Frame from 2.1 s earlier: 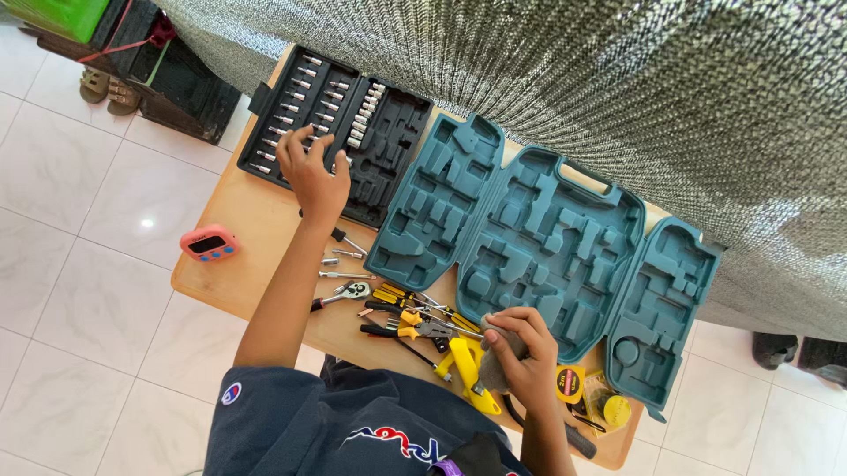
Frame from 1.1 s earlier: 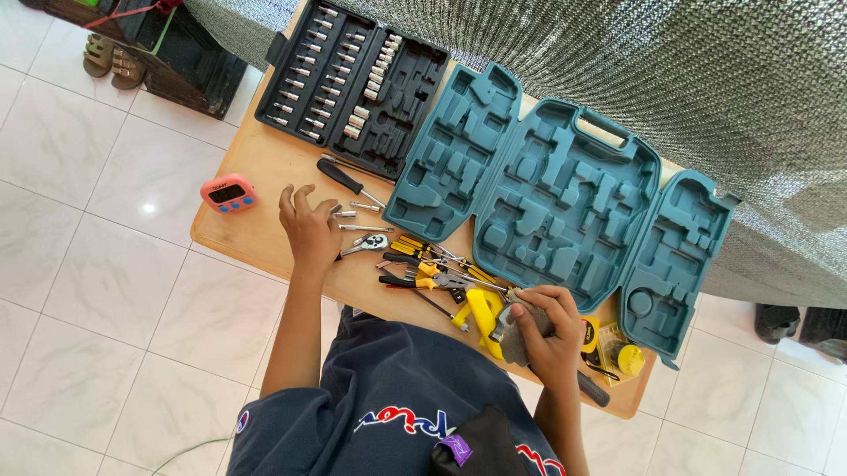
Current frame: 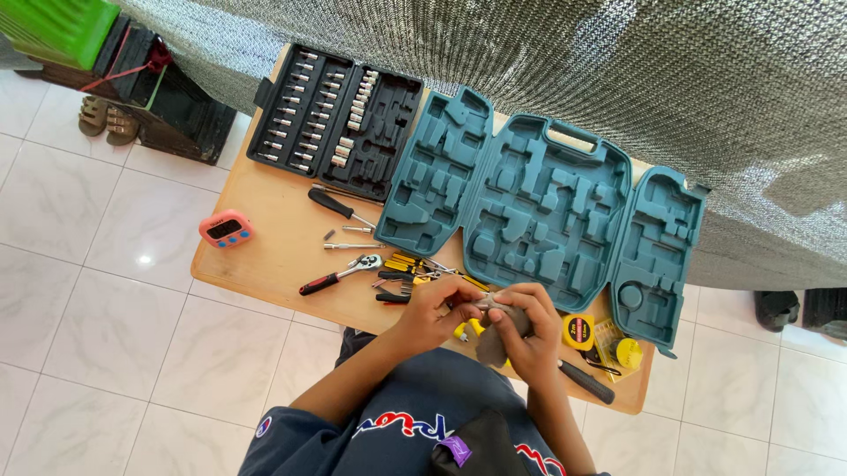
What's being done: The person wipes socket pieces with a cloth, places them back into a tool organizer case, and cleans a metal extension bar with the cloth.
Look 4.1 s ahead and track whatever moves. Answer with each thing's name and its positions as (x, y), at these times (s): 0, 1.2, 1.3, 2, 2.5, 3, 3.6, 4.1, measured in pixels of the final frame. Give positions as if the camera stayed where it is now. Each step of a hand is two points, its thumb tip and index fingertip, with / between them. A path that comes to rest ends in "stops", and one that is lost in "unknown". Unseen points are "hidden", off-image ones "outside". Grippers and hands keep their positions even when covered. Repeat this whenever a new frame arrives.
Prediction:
grey cleaning cloth: (500, 333) (507, 338) (509, 335) (512, 317) (512, 342) (522, 327) (502, 340) (525, 324)
chrome socket adapter: (483, 303) (497, 307) (501, 306) (491, 303) (490, 317) (489, 308) (480, 310) (483, 303)
left hand: (477, 309)/(477, 296) (489, 316)/(481, 305) (491, 321)/(487, 306) (486, 306)/(486, 299) (484, 316)/(486, 314) (473, 306)/(482, 310) (472, 307)/(478, 304) (470, 301)/(473, 298)
right hand: (492, 310)/(500, 297) (508, 312)/(511, 301) (514, 309)/(516, 298) (503, 320)/(503, 307) (498, 337)/(501, 313) (520, 327)/(528, 302) (492, 333)/(492, 311) (527, 325)/(547, 297)

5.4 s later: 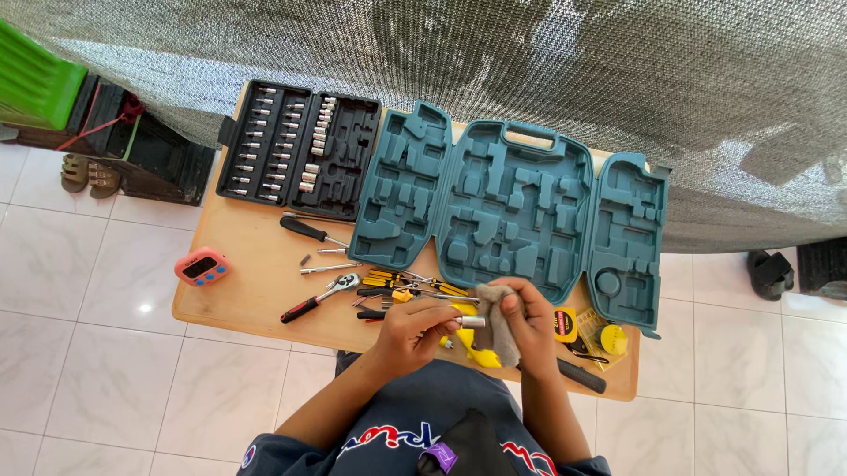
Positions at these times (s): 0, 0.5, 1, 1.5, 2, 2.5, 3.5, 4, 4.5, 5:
grey cleaning cloth: (498, 321) (470, 328) (483, 322) (475, 321) (465, 317) (485, 319) (518, 302) (477, 320) (501, 323) (501, 326)
chrome socket adapter: (470, 321) (469, 323) (468, 324) (459, 312) (467, 318) (474, 323) (471, 310) (465, 302) (458, 294) (438, 289)
left hand: (454, 321)/(456, 313) (453, 322)/(456, 316) (461, 333)/(462, 322) (455, 315)/(453, 310) (464, 320)/(463, 313) (472, 331)/(469, 324) (458, 317)/(459, 309) (462, 321)/(462, 311) (446, 302)/(445, 289) (428, 294)/(431, 282)
right hand: (504, 296)/(491, 286) (464, 315)/(464, 300) (484, 292)/(471, 290) (481, 324)/(478, 294) (477, 288)/(470, 291) (486, 278)/(472, 301) (537, 270)/(513, 274) (476, 291)/(474, 289) (496, 310)/(499, 292) (490, 316)/(494, 294)

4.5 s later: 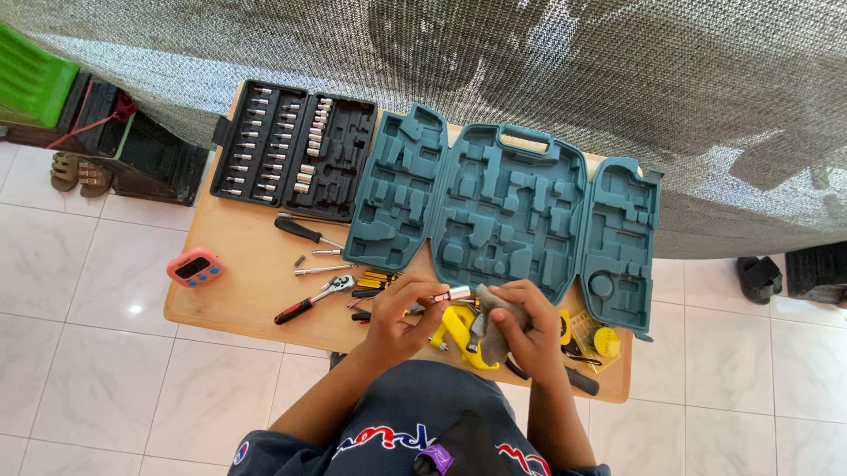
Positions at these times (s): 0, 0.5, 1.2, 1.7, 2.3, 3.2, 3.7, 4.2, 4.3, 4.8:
grey cleaning cloth: (498, 321) (498, 325) (475, 309) (490, 326) (481, 327) (508, 326) (497, 333) (489, 329) stops
chrome socket adapter: (455, 294) (435, 288) (449, 297) (466, 301) (469, 319) (472, 317) (468, 314) (460, 304) (462, 304) (466, 318)
left hand: (444, 301)/(443, 289) (425, 294)/(429, 281) (449, 306)/(439, 287) (452, 307)/(451, 298) (460, 323)/(464, 317) (454, 323)/(457, 316) (456, 318)/(455, 313) (445, 307)/(449, 303) (446, 307)/(449, 303) (453, 320)/(455, 319)
right hand: (493, 309)/(495, 291) (487, 315)/(491, 293) (475, 308)/(476, 279) (501, 301)/(491, 290) (486, 303)/(476, 292) (521, 294)/(498, 287) (501, 305)/(487, 294) (493, 319)/(488, 296) (496, 317)/(492, 295) (489, 313)/(481, 299)

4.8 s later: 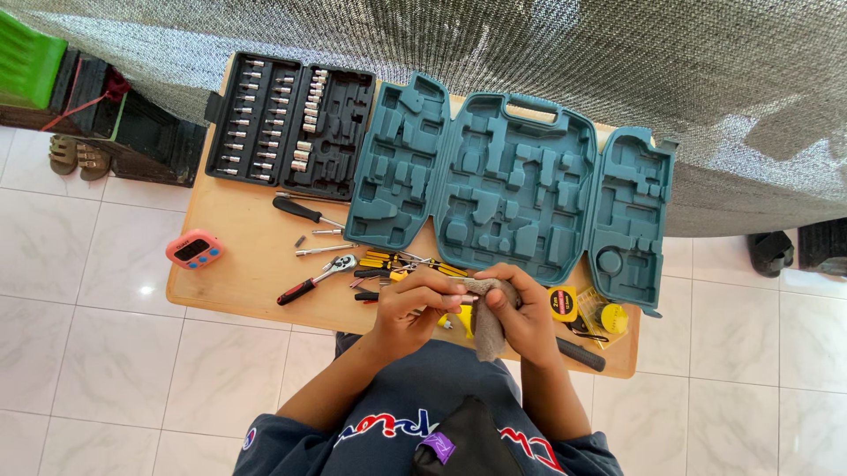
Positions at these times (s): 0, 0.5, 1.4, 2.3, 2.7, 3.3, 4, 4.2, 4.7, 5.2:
grey cleaning cloth: (488, 315) (485, 312) (479, 293) (480, 272) (459, 270) (392, 240) (354, 188) (360, 144) hidden hidden
chrome socket adapter: (466, 299) (461, 290) (451, 288) (410, 257) (347, 248) (365, 242) (321, 171) (331, 129) (345, 105) (349, 111)
left hand: (453, 302)/(455, 301) (452, 296)/(446, 294) (444, 300)/(436, 291) (410, 270)/(408, 254) (356, 253)/(351, 228) (363, 256)/(352, 256) (287, 224)/(282, 202) (284, 226)/(278, 200) (293, 235)/(290, 206) (291, 227)/(288, 200)
right hand: (490, 294)/(482, 279) (476, 304)/(482, 286) (469, 297)/(473, 279) (471, 269)/(475, 250) (449, 267)/(451, 248) (382, 249)/(379, 225) (337, 186)/(338, 175) (341, 140)/(346, 132) (356, 110)/(353, 104) (357, 106)/(350, 106)

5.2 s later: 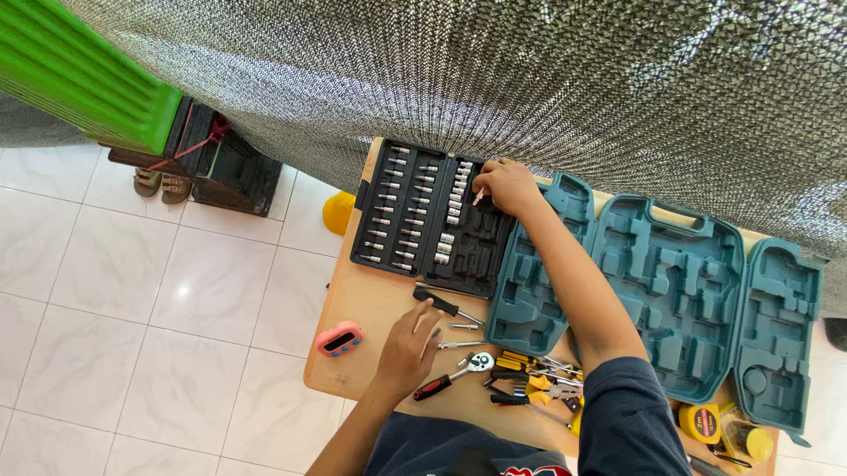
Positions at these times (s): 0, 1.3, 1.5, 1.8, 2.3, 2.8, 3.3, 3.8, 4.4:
grey cleaning cloth: hidden (493, 224) (495, 227) (501, 248) (515, 299) (537, 400) (553, 406) (560, 425) (525, 390)
left hand: (438, 338)/(439, 311) (435, 334)/(437, 307) (436, 334)/(437, 306) (436, 331)/(441, 305) (413, 342)/(415, 326) (435, 354)/(438, 341) (443, 364)/(450, 353) (440, 362)/(451, 351) (442, 365)/(464, 355)
right hand: (485, 192)/(478, 191) (479, 199)/(480, 191) (480, 202)/(478, 193) (472, 199)/(474, 193) (498, 291)/(503, 277) (527, 380)/(534, 367) (543, 401)/(550, 387) (553, 415)/(566, 393) (514, 389)/(525, 365)

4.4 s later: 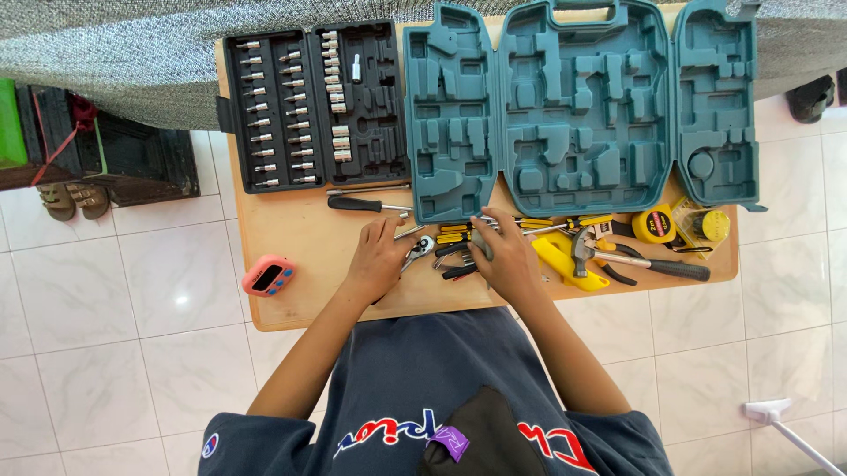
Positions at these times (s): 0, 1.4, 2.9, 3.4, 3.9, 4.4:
grey cleaning cloth: (482, 243) (493, 293) (596, 283) (590, 276) (576, 287) (577, 280)
chrome swivel socket joint: hidden (475, 272) (552, 237) (526, 253) (514, 258) (508, 258)
left hand: (400, 254)/(417, 236) (473, 287)/(465, 257) (565, 258)/(546, 227) (535, 271)/(535, 242) (514, 274)/(510, 249) (513, 276)/(502, 232)
right hand: (471, 247)/(474, 221) (484, 261)/(479, 248) (583, 262)/(572, 254) (580, 257)/(570, 245) (568, 268)/(558, 254) (570, 262)/(559, 248)

